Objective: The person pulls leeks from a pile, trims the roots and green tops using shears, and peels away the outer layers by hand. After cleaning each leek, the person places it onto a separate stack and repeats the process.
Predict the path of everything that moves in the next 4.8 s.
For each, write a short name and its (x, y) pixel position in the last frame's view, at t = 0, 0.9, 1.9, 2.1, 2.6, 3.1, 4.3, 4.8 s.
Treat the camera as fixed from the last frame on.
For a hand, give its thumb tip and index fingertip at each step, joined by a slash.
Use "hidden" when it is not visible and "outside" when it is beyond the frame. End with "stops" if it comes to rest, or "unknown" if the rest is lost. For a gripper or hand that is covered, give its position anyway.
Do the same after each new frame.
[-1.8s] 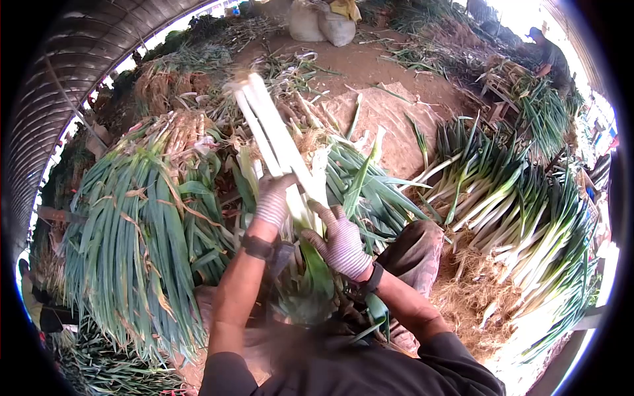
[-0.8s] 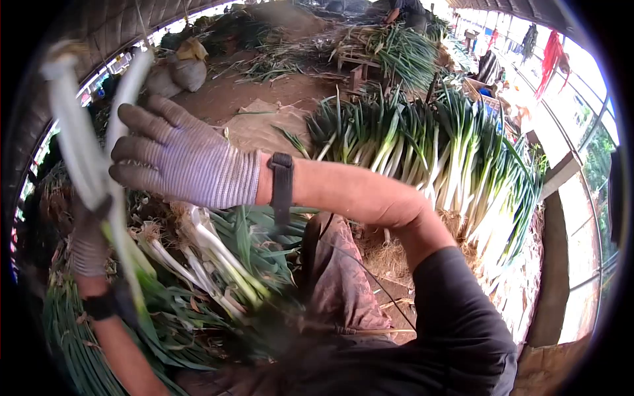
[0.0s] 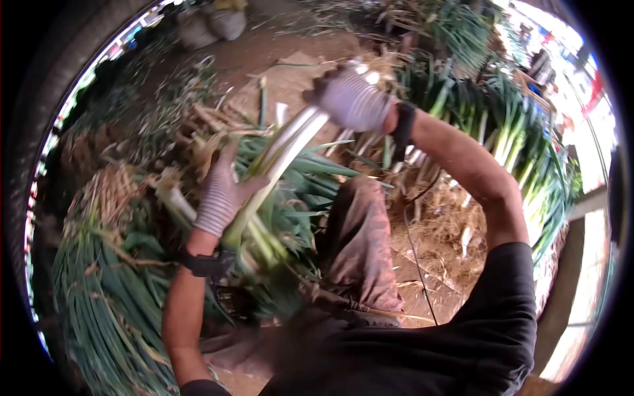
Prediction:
bunch of three white leeks: (269, 171) (310, 202) (317, 232) (302, 222) (371, 76) (519, 178) hidden hidden
pair of leeks with roots: (185, 213) (185, 213) (185, 213) (185, 213) (185, 213) (225, 239) (214, 240) (216, 262)
left hand: (263, 179)/(235, 143) (348, 197)/(341, 210) (403, 261)/(403, 260) (412, 296)/(417, 283) (272, 183)/(233, 152) (228, 243)/(223, 245) (167, 211)/(144, 190) (112, 195)/(113, 200)
right hand: (326, 106)/(314, 95) (331, 165)/(329, 160) (361, 221)/(353, 209) (332, 187)/(329, 185) (476, 112)/(476, 91) (497, 197)/(504, 204) (179, 224)/(184, 223) (183, 251)/(183, 243)

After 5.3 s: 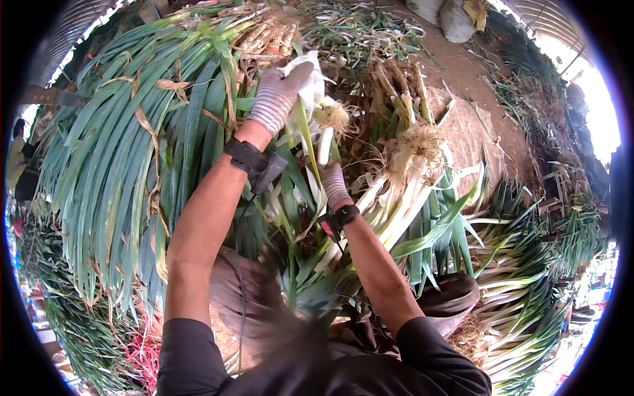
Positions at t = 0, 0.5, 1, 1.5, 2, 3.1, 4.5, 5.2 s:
pair of leeks with roots: (335, 210) (351, 221) (352, 232) (376, 238) (383, 239) (513, 202) (525, 372) hidden
left hand: (310, 66)/(308, 73) (294, 90)/(295, 82) (279, 47)/(279, 45) (313, 219)/(316, 204) (364, 227)/(371, 205) (301, 244)/(299, 235) (535, 291)/(537, 266) (355, 240)/(348, 237)
right hand: (307, 158)/(310, 155) (351, 184)/(345, 184) (357, 204)/(348, 202) (410, 195)/(395, 194) (485, 152)/(434, 135) (607, 206)/(597, 195) (516, 364)/(512, 368) (488, 307)/(491, 299)

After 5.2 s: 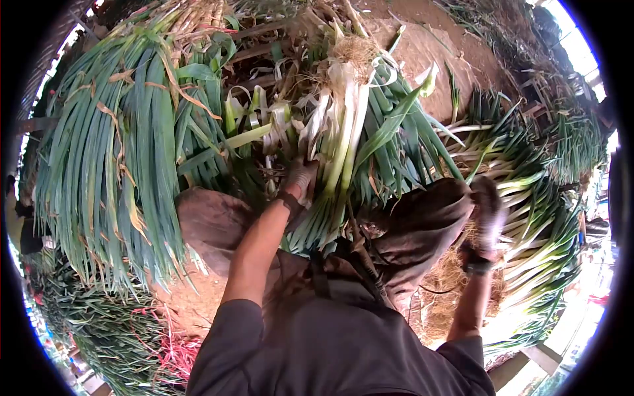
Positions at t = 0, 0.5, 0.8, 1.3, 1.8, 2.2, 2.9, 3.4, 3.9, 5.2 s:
single slender leek: (312, 158) (297, 166) (305, 161) (313, 177) (321, 186) (339, 186) (320, 183) (323, 183) (323, 189) (337, 150)
left hand: (318, 160)/(312, 160) (302, 165)/(296, 165) (305, 162)/(301, 156) (287, 132)/(265, 99) (292, 132)/(288, 131) (227, 101)/(221, 99) (284, 93)/(287, 99) (279, 131)/(273, 113) (232, 96)/(236, 81) (347, 171)/(340, 169)
right hand: (479, 193)/(481, 184) (298, 149)/(299, 145) (307, 133)/(308, 130) (317, 151)/(314, 148) (326, 159)/(309, 167) (344, 170)/(330, 183) (311, 175)/(314, 178) (313, 175)/(310, 178) (310, 181)/(310, 187) (393, 80)/(398, 75)

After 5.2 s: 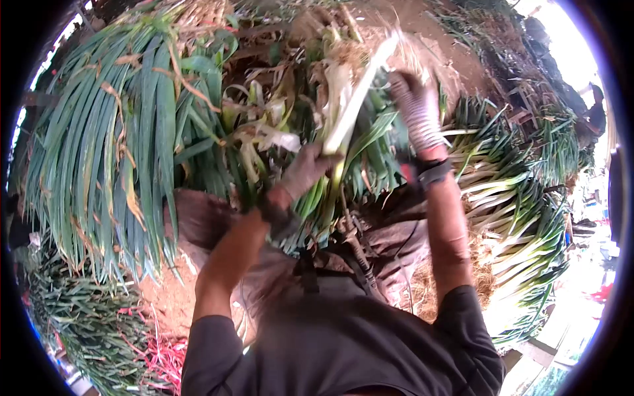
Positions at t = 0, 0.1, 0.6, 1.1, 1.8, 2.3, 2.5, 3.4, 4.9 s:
single slender leek: (335, 141) (321, 132) (516, 66) (524, 266) hidden hidden hidden hidden hidden
bunch of thick leeks with roots: (342, 153) (342, 153) (342, 153) (336, 145) (324, 150) (325, 152) (326, 157) (355, 152) (384, 165)
left hand: (345, 160)/(338, 159) (340, 145)/(332, 147) (292, 72)/(287, 46) (335, 170)/(322, 160) (320, 186)/(310, 169) (319, 197)/(310, 179) (303, 153)/(290, 125) (270, 69)/(265, 48) (237, 39)/(229, 39)
right hand: (390, 77)/(394, 73) (389, 78)/(401, 51) (552, 130)/(552, 116) (502, 262)/(503, 268) (334, 126)/(351, 121) (318, 139)/(319, 144) (322, 143)/(316, 152) (346, 127)/(346, 130) (375, 146)/(373, 150)

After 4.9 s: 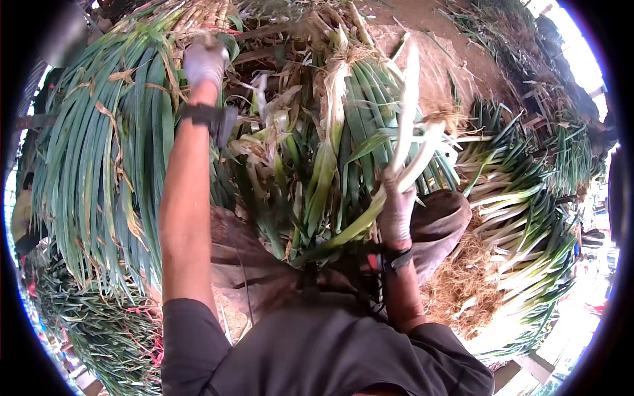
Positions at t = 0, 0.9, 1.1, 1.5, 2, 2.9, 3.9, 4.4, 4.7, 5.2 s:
bunch of thick leeks with roots: (391, 188) (367, 175) (353, 175) (333, 173) (329, 179) (328, 194) (346, 176) (321, 179) (318, 178) (321, 186)
left hand: (233, 48)/(225, 48) (303, 109)/(301, 99) (299, 123)/(299, 105) (314, 146)/(302, 125) (312, 150)/(309, 129) (277, 95)/(281, 83) (335, 149)/(326, 127) (296, 149)/(293, 131) (290, 149)/(287, 149) (318, 174)/(320, 176)
right hand: (382, 170)/(380, 173) (356, 159)/(359, 154) (339, 157)/(341, 149) (319, 161)/(324, 151) (324, 167)/(323, 160) (313, 192)/(317, 178) (344, 163)/(345, 157) (314, 162)/(313, 155) (310, 160)/(312, 155) (323, 165)/(315, 155)

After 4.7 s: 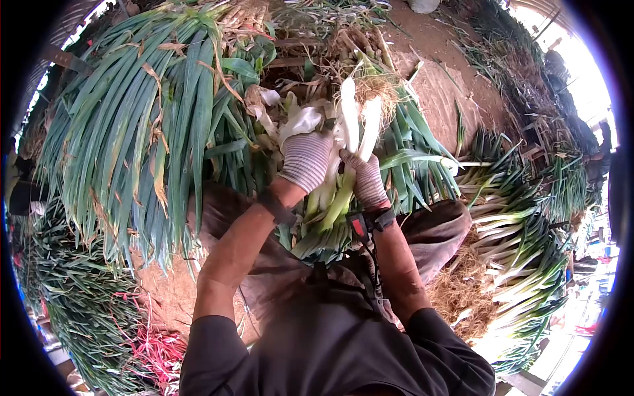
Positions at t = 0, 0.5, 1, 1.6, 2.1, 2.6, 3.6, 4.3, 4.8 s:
bunch of thick leeks with roots: (347, 170) (355, 172) (374, 181) (357, 179) (398, 145) (367, 140) (343, 126) (354, 140) (363, 122)
left hand: (326, 141)/(322, 141) (360, 155)/(358, 160) (309, 81)/(297, 49) (347, 109)/(352, 101) (317, 96)/(321, 54) (330, 93)/(333, 79) (307, 83)/(305, 75) (367, 149)/(357, 110) (395, 105)/(401, 85)
right hand: (342, 153)/(342, 150) (356, 155)/(347, 149) (375, 168)/(373, 154) (340, 183)/(348, 165) (396, 130)/(394, 117) (396, 84)/(390, 79) (386, 102)/(390, 101) (352, 108)/(363, 101) (401, 29)/outside

